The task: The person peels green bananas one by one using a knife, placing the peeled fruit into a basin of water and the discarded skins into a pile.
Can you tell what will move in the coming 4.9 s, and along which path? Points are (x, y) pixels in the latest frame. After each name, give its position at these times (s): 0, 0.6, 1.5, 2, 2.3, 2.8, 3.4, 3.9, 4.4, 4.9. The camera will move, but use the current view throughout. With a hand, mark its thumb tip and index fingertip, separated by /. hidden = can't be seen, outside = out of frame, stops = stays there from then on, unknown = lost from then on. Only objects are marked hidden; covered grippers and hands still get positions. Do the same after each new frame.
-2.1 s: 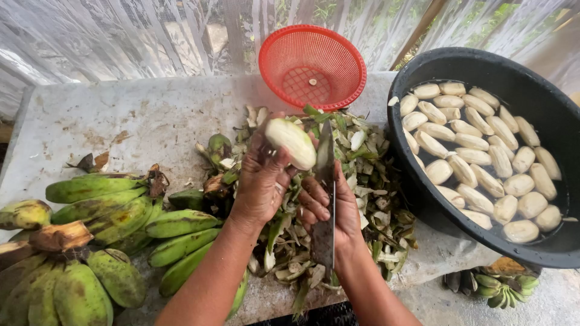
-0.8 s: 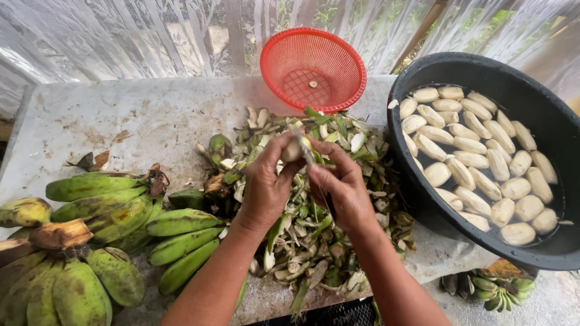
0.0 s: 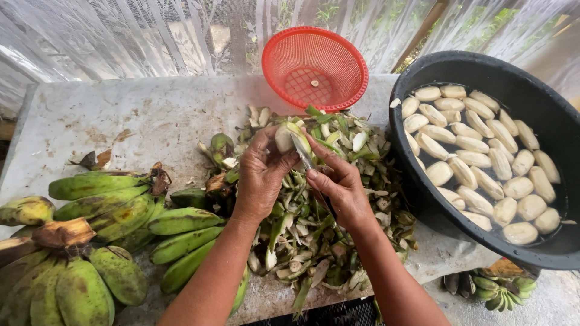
large kitchen knife: (319, 186) (333, 188) (320, 195) (312, 191) (311, 181) (335, 195) (325, 181) (321, 185) (341, 182) (321, 190)
pale peeled banana: (290, 139) (290, 143) (287, 139) (281, 138) (284, 140) (298, 150) (301, 146) (298, 148) (304, 149) (298, 143)
left hand: (298, 151)/(292, 129) (289, 151)/(287, 129) (290, 149)/(284, 125) (269, 138)/(276, 127) (269, 138)/(280, 131) (289, 148)/(294, 130) (308, 165)/(306, 130) (310, 161)/(301, 130) (316, 169)/(308, 135) (299, 157)/(297, 131)
right hand: (310, 174)/(309, 139) (329, 162)/(309, 142) (316, 165)/(309, 153) (305, 185)/(307, 147) (305, 185)/(309, 151) (336, 165)/(312, 173) (316, 177)/(328, 124) (314, 172)/(311, 145) (345, 156)/(322, 143) (318, 179)/(314, 154)

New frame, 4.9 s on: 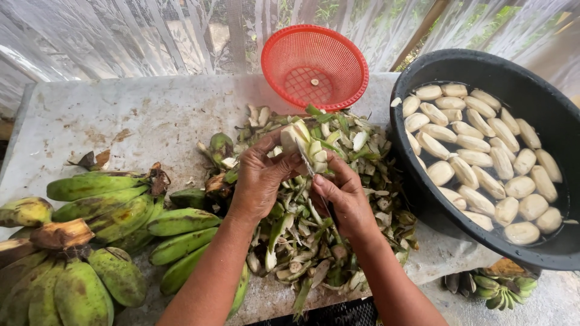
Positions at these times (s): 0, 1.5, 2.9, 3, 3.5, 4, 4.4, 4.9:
large kitchen knife: (319, 190) (329, 192) (349, 190) (344, 192) (320, 189) (322, 189) (328, 188) (340, 190)
pale peeled banana: (295, 142) (291, 143) (294, 147) (294, 145) (301, 147) (302, 149) (300, 150) (305, 149)
left hand: (297, 157)/(295, 130) (289, 151)/(289, 125) (279, 149)/(288, 122) (280, 148)/(287, 118) (309, 164)/(304, 130) (308, 163)/(298, 131) (307, 164)/(301, 132) (311, 166)/(304, 129)
right hand: (316, 179)/(312, 153) (338, 155)/(310, 146) (357, 162)/(330, 142) (342, 163)/(332, 143) (312, 180)/(311, 134) (315, 172)/(309, 138) (327, 163)/(310, 141) (340, 168)/(316, 145)

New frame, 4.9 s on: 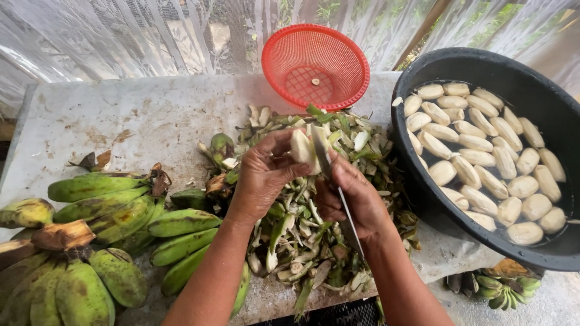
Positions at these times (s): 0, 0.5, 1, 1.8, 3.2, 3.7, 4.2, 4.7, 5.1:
large kitchen knife: (339, 190) (322, 190) (347, 189) (351, 193) (307, 194) (357, 179) (318, 167) (305, 189) (325, 164)
pale peeled banana: (304, 149) (296, 144) (302, 149) (304, 156) (291, 159) (290, 160) (282, 161) stops
left hand: (309, 167)/(302, 129) (306, 164)/(298, 135) (302, 161)/(300, 127) (290, 158)/(304, 131) (274, 145)/(296, 136) (279, 145)/(299, 133) (272, 140)/(289, 131) (273, 145)/(287, 127) (273, 143)/(292, 126)
right hand: (339, 168)/(314, 146) (317, 176)/(309, 145) (352, 157)/(324, 164) (359, 161)/(330, 150) (302, 207)/(320, 148) (353, 166)/(336, 147) (317, 171)/(315, 176) (316, 196)/(308, 198) (325, 166)/(319, 167)

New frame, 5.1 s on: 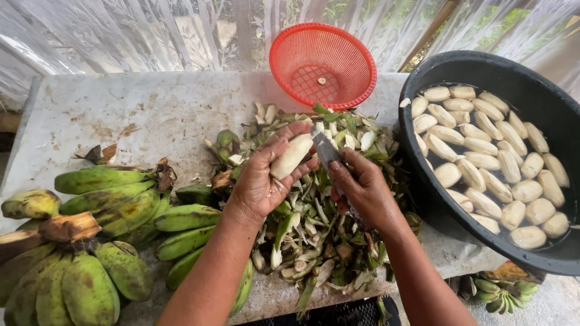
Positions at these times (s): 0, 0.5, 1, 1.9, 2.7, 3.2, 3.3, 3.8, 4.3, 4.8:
large kitchen knife: (333, 163) (329, 170) (295, 197) (320, 166) (295, 192) (315, 167) (305, 182) (297, 188) (288, 193) (286, 194)
pale peeled banana: (291, 156) (293, 154) (296, 156) (283, 159) (288, 159) (288, 169) (287, 165) (284, 160) stops
left hand: (283, 141)/(301, 124) (279, 145)/(294, 119) (282, 144)/(292, 119) (279, 140)/(294, 126) (286, 143)/(298, 128) (286, 140)/(298, 130) (286, 141)/(297, 129) (278, 136)/(293, 128) (277, 139)/(286, 130) (276, 138)/(285, 127)
right hand: (333, 164)/(327, 166) (336, 174)/(326, 171) (300, 206)/(301, 204) (322, 173)/(319, 178) (301, 200)/(297, 206) (318, 174)/(315, 183) (311, 191)/(308, 196) (303, 197)/(301, 202) (297, 202)/(294, 205) (295, 204)/(294, 204)

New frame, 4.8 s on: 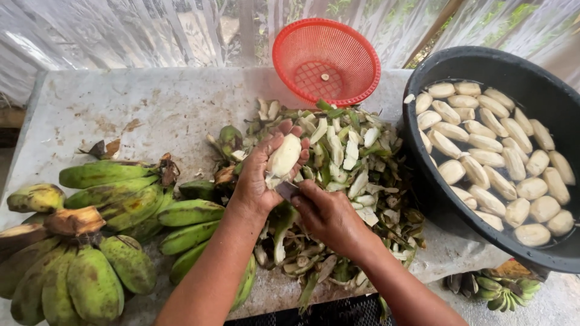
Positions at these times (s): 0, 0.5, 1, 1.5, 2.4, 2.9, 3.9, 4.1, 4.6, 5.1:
large kitchen knife: (288, 191) (293, 197) (293, 194) (323, 161) (321, 159) (324, 160) (303, 179) (300, 178) (346, 189) (328, 172)
pale peeled banana: (284, 158) (287, 163) (286, 163) (292, 167) (291, 160) (292, 161) (286, 155) (285, 152) (287, 145) (320, 151)
left hand: (278, 135)/(287, 125) (285, 138)/(290, 126) (286, 137)/(296, 132) (293, 146)/(298, 128) (284, 138)/(296, 129) (289, 140)/(297, 129) (278, 137)/(288, 124) (279, 136)/(284, 121) (275, 132)/(281, 119) (313, 165)/(310, 130)
right hand: (297, 201)/(296, 201) (300, 205)/(300, 208) (302, 202)/(295, 203) (327, 170)/(323, 174) (325, 168)/(325, 169) (328, 171)/(324, 176) (310, 192)/(313, 191) (310, 193)/(313, 187) (351, 173)/(335, 178) (328, 186)/(341, 139)

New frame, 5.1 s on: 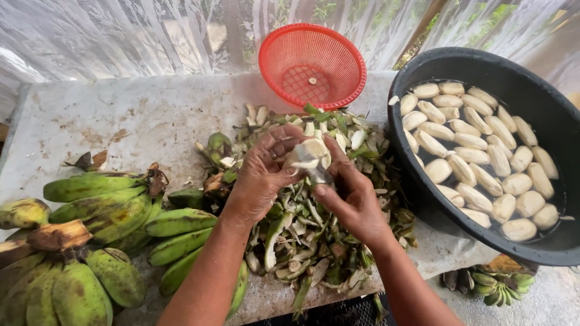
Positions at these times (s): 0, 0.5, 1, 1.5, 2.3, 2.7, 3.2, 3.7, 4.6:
large kitchen knife: (317, 174) (328, 168) (338, 188) (329, 176) (352, 187) (353, 180) (473, 158) (466, 146) (434, 172)
pale peeled banana: (308, 154) (302, 162) (310, 167) (308, 163) (310, 163) (312, 165) (456, 116) hidden hidden
green unpeeled banana: (218, 145) (218, 145) (218, 145) (218, 145) (218, 145) (218, 145) (218, 145) (222, 140) (255, 95)
left hand: (302, 167)/(298, 133) (311, 174)/(311, 150) (318, 175)/(319, 165) (310, 174)/(312, 159) (322, 171)/(304, 147) (321, 175)/(309, 157) (313, 160)/(309, 148) (236, 148)/(205, 139) (257, 105)/(246, 83)
right hand: (317, 188)/(329, 141) (337, 181)/(329, 145) (335, 172)/(319, 155) (329, 189)/(323, 149) (347, 167)/(333, 152) (345, 164)/(335, 150) (465, 130)/(475, 121) (483, 127)/(462, 103) (458, 165)/(415, 139)

